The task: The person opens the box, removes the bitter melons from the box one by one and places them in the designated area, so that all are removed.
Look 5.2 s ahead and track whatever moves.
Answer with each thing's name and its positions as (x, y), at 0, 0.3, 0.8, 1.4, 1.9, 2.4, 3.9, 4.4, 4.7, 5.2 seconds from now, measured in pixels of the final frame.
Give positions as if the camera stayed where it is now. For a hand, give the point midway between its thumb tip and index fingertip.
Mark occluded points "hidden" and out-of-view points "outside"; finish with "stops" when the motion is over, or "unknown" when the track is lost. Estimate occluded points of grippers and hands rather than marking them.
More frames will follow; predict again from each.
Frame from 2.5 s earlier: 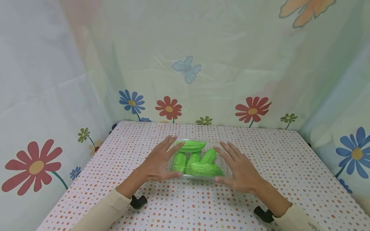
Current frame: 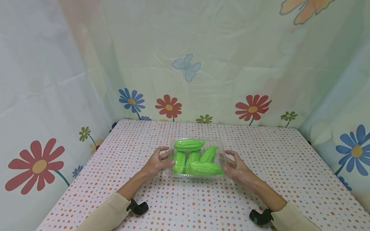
left hand: (180, 154) (180, 156) (180, 160) (179, 162) (180, 164) (179, 166) (181, 170) (180, 168) (180, 168) (174, 158)
right hand: (231, 159) (231, 161) (232, 161) (233, 163) (233, 165) (233, 166) (236, 169) (234, 172) (235, 171) (236, 158)

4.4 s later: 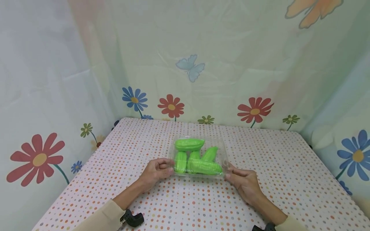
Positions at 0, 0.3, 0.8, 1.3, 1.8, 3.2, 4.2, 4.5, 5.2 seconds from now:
left hand: (181, 167) (181, 167) (176, 157) (178, 143) (182, 138) (183, 140) (181, 144) (177, 144) (177, 143)
right hand: (235, 173) (236, 172) (237, 159) (237, 153) (238, 142) (232, 116) (228, 132) (225, 136) (225, 137)

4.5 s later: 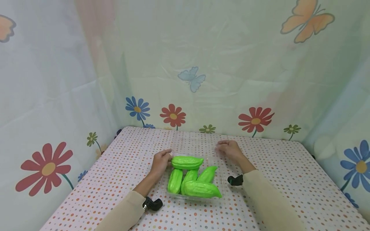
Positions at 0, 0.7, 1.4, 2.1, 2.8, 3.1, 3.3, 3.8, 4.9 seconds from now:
right hand: (226, 144) (226, 146) (227, 144) (214, 157) (209, 178) (207, 183) (207, 185) (209, 190) (208, 190)

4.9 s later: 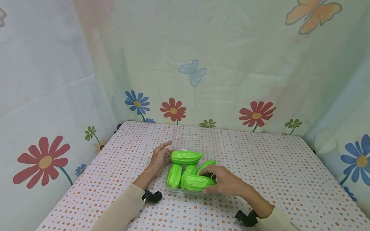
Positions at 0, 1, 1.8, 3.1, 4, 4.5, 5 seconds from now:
green bitter melon: (201, 183) (202, 179) (206, 176) (211, 174) (210, 171) stops
right hand: (208, 184) (208, 178) (212, 173) (212, 168) (214, 158) stops

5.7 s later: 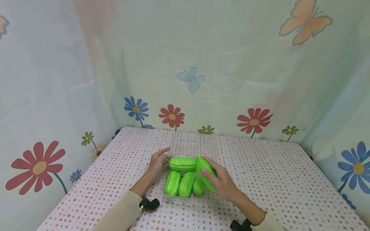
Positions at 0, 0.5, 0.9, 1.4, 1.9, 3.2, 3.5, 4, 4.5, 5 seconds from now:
green bitter melon: (206, 174) (211, 163) (219, 156) (228, 152) (228, 151) (225, 159) stops
right hand: (210, 163) (216, 153) (225, 145) (234, 141) (235, 143) (234, 153) (235, 152) (236, 151) (235, 147) (235, 144)

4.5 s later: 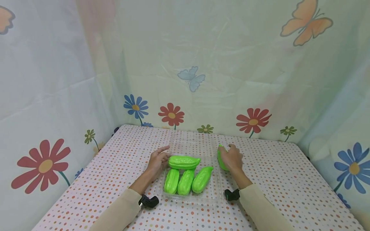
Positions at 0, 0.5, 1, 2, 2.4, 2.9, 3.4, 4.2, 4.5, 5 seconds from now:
right hand: (234, 146) (233, 143) (230, 141) (212, 149) (206, 153) (201, 157) (196, 165) (193, 162) stops

